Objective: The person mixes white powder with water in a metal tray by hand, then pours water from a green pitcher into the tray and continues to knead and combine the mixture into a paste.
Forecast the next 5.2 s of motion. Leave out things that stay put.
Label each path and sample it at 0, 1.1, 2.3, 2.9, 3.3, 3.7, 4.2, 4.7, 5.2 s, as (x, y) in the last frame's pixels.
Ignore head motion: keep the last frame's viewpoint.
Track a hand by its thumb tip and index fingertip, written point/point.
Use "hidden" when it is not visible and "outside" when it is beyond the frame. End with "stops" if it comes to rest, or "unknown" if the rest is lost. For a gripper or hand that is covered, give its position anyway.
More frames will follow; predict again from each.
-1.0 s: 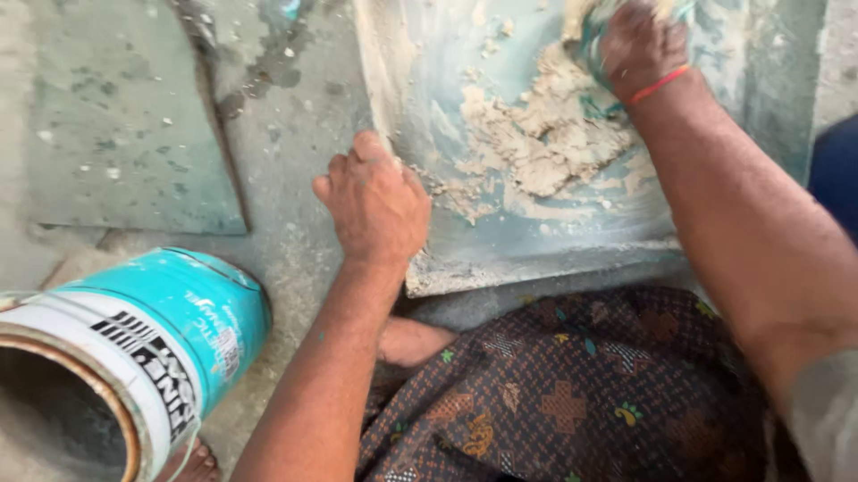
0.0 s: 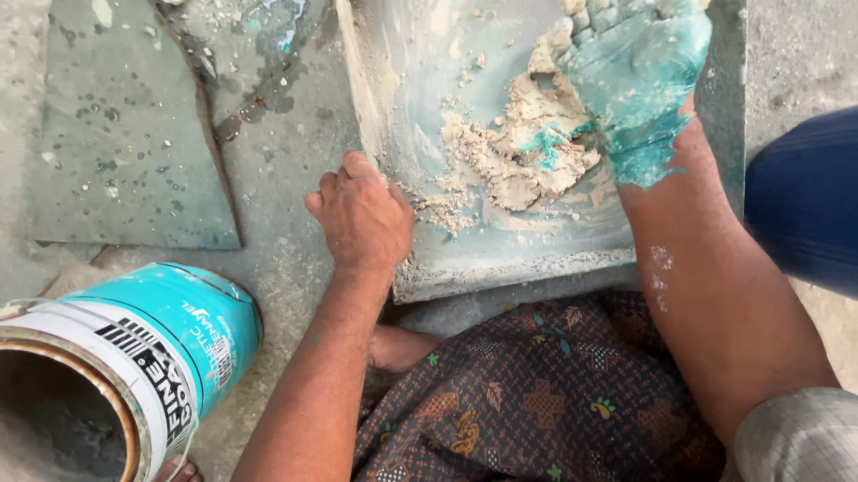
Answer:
lump of off-white paste: (539, 134) (500, 132) (541, 94) (516, 129) (522, 141) (573, 120) (560, 155) (552, 149) (545, 145)
right hand: (629, 36)/(603, 23) (509, 53)/(506, 22) (541, 80)/(538, 55) (465, 164)/(463, 127) (536, 194)/(523, 180) (626, 144)/(625, 123) (526, 197)/(519, 169) unknown

